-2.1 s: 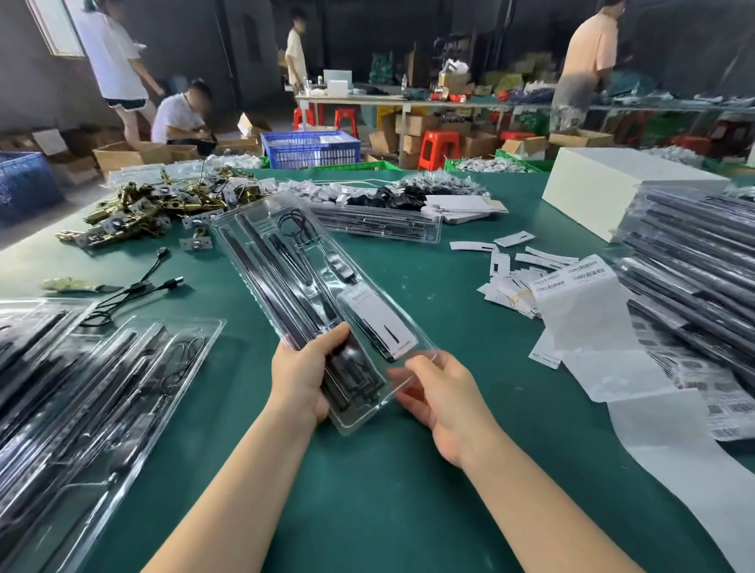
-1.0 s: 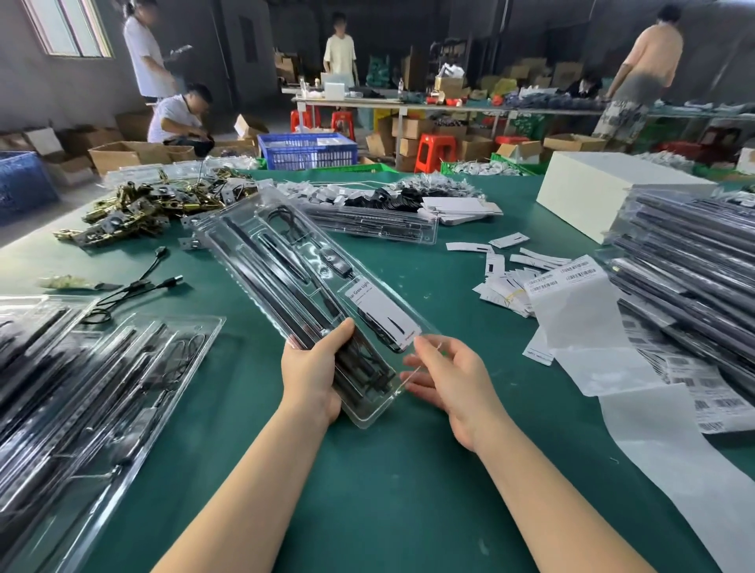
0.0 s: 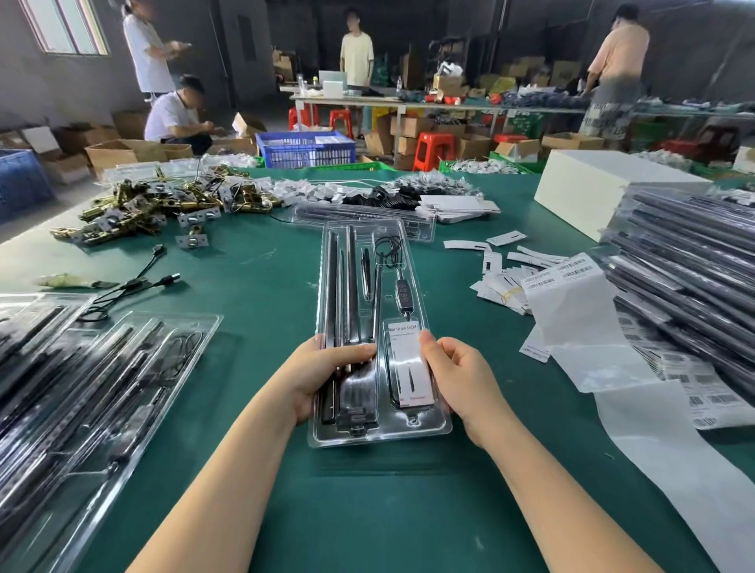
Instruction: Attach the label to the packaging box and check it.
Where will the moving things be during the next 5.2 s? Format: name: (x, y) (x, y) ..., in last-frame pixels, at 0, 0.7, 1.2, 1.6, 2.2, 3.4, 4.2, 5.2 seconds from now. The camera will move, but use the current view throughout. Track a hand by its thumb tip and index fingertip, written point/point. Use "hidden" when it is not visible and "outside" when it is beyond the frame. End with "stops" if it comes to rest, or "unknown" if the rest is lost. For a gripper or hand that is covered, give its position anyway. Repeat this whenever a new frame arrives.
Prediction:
clear blister package with white card: (373, 325) (389, 316) (400, 306) (403, 309) (389, 327) (377, 316) (358, 330) (371, 343)
left hand: (377, 358)/(365, 348) (351, 347)/(364, 339) (361, 342)/(367, 314) (357, 344)/(361, 322) (438, 383)/(430, 346) (390, 368)/(411, 316) (397, 348)/(424, 325) (404, 372)/(440, 367)
right hand: (420, 334)/(438, 374) (437, 330)/(451, 361) (445, 322)/(453, 356) (452, 326)/(464, 358) (440, 334)/(445, 352) (439, 353)/(409, 313) (442, 312)/(435, 325) (570, 304)/(607, 325)

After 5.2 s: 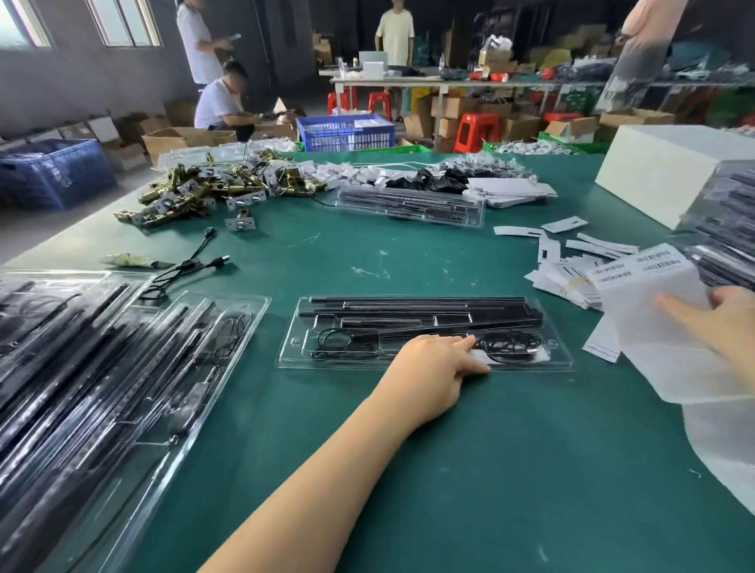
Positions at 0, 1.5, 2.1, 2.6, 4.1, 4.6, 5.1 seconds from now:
clear blister package with white card: (422, 332) (431, 334) (431, 334) (431, 334) (431, 334) (437, 330) (449, 330)
long white barcode label sheet: (667, 325) (633, 360) (634, 371) (636, 375) (659, 340) stops
small white barcode sticker: hidden hidden hidden hidden (383, 303) (424, 298) (377, 322)
left hand: (454, 364)/(493, 361) (595, 303)/(583, 287) (580, 300)/(587, 290) (581, 308)/(587, 300) (387, 306)/(387, 312) (345, 326)/(365, 312) (363, 312)/(356, 323)
right hand: (646, 298)/(688, 324) (578, 316)/(583, 306) (577, 320)/(582, 304) (570, 323)/(589, 309) (394, 299)/(399, 314) (441, 292)/(443, 305) (382, 307)/(392, 315)

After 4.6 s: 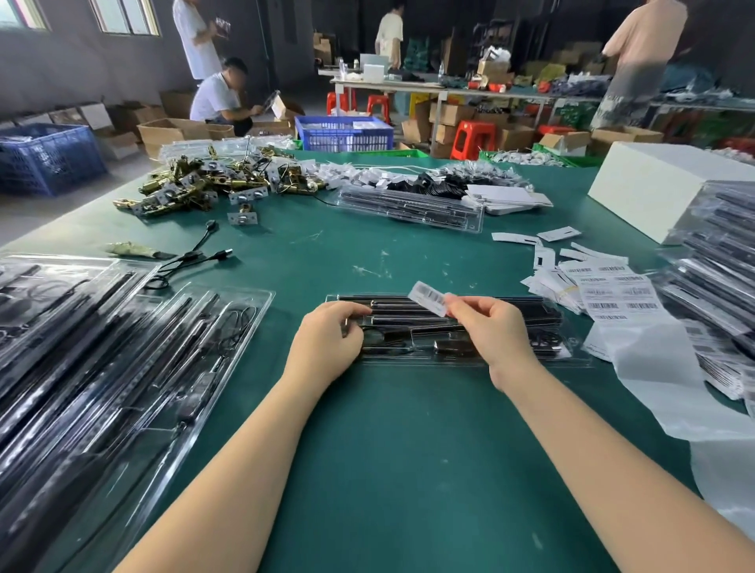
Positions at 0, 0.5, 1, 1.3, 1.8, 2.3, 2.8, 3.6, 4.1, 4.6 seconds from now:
clear blister package with white card: (439, 330) (451, 330) (451, 330) (451, 330) (443, 328) (450, 325) (466, 317) (389, 323) (424, 289) hidden
small white barcode sticker: (428, 298) (381, 319) (380, 330) (379, 335) (381, 337) (375, 330) (364, 319) hidden hidden hidden
left hand: (349, 322)/(370, 309) (368, 309)/(361, 320) (365, 323)/(358, 332) (363, 332)/(354, 337) (361, 333)/(373, 326) (381, 349)/(378, 319) (374, 341)/(374, 304) (378, 316)/(380, 306) (372, 292)/(387, 295) unknown
right hand: (445, 293)/(446, 305) (387, 305)/(395, 314) (387, 318)/(397, 328) (384, 323)/(396, 334) (424, 339)/(437, 316) (538, 331)/(554, 332) (567, 306)/(549, 310) (476, 376)/(440, 331) (520, 316)/(513, 319) unknown

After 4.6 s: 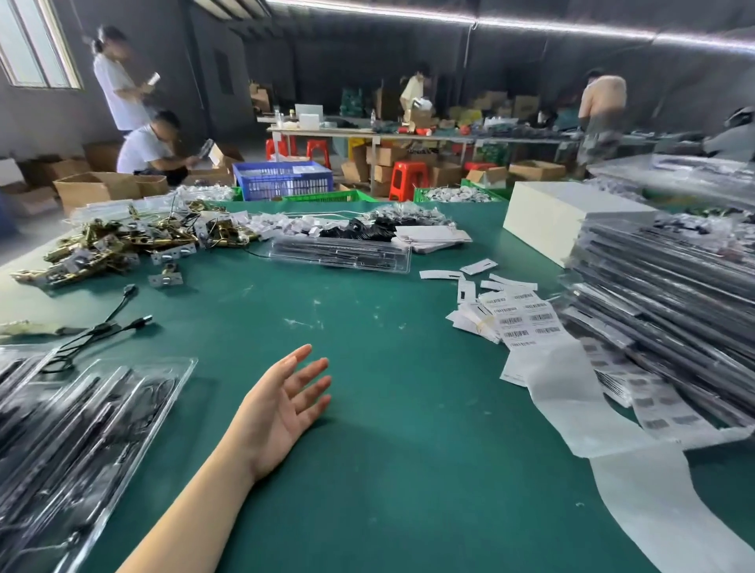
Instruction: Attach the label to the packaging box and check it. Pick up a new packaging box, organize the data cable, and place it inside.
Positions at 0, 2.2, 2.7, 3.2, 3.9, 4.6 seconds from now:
clear blister package with black rods: (73, 463) (2, 378) (391, 316) (348, 347) (303, 341) (316, 352)
black USB data cable: hidden hidden (397, 404) (357, 451) (376, 377) (389, 419)

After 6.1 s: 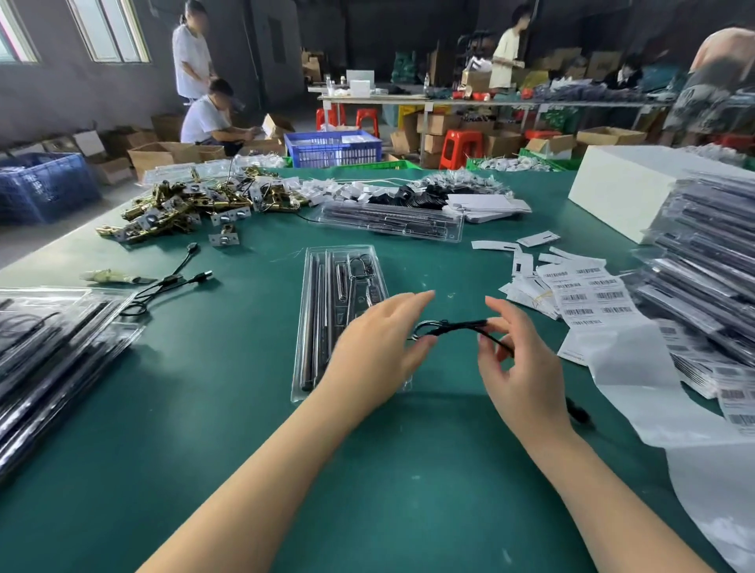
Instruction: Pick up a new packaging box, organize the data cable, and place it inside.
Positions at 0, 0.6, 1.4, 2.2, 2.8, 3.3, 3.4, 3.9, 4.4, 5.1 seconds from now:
black USB data cable: (458, 326) (427, 312) (405, 304) (436, 317) (436, 318) (447, 328) (448, 327) (445, 331) stops
left hand: (429, 333)/(428, 293) (431, 308)/(441, 317) (415, 305)/(412, 318) (444, 318)/(437, 327) (445, 334)/(442, 316) (442, 331)/(472, 327) (442, 329)/(453, 318) (450, 340)/(445, 326) (438, 327)/(446, 317) (442, 323)/(443, 328)
right hand: (480, 342)/(485, 303) (476, 293)/(460, 291) (409, 352)/(424, 337) (441, 334)/(451, 314) (453, 323)/(458, 311) (452, 326)/(457, 312) (456, 325)/(461, 312) (451, 327)/(453, 317) stops

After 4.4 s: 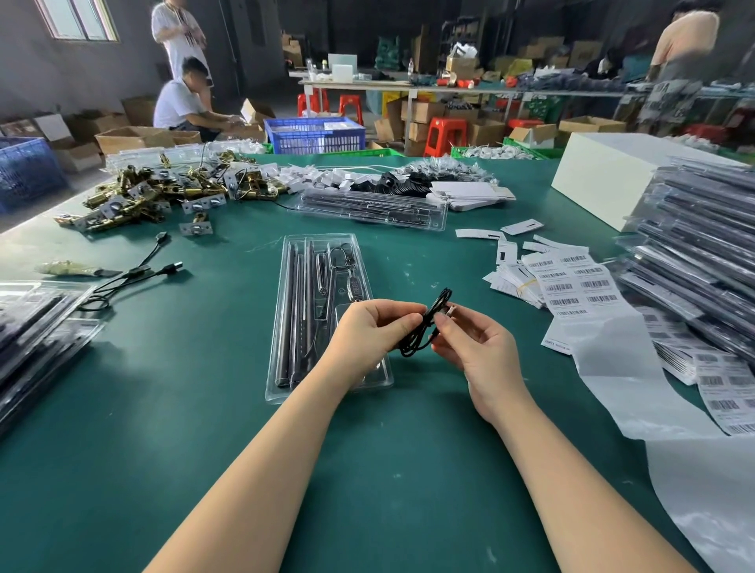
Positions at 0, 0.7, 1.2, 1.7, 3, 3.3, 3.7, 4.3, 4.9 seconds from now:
black USB data cable: (426, 323) (425, 325) (426, 322) (418, 308) (425, 314) (434, 309) (433, 305) (421, 320) (418, 314)
left hand: (420, 318)/(428, 308) (424, 313)/(424, 319) (419, 309)/(430, 310) (409, 300)/(418, 298) (417, 312)/(429, 294) (433, 308)/(451, 307) (430, 312)/(430, 312) (420, 317)/(406, 281) (384, 384)/(351, 375)
right hand: (435, 317)/(440, 308) (435, 317)/(438, 308) (432, 317)/(436, 311) (436, 310)/(437, 318) (435, 312)/(438, 309) (440, 310)/(449, 303) (454, 296)/(453, 290) (436, 313)/(437, 312) (434, 316)/(451, 331)

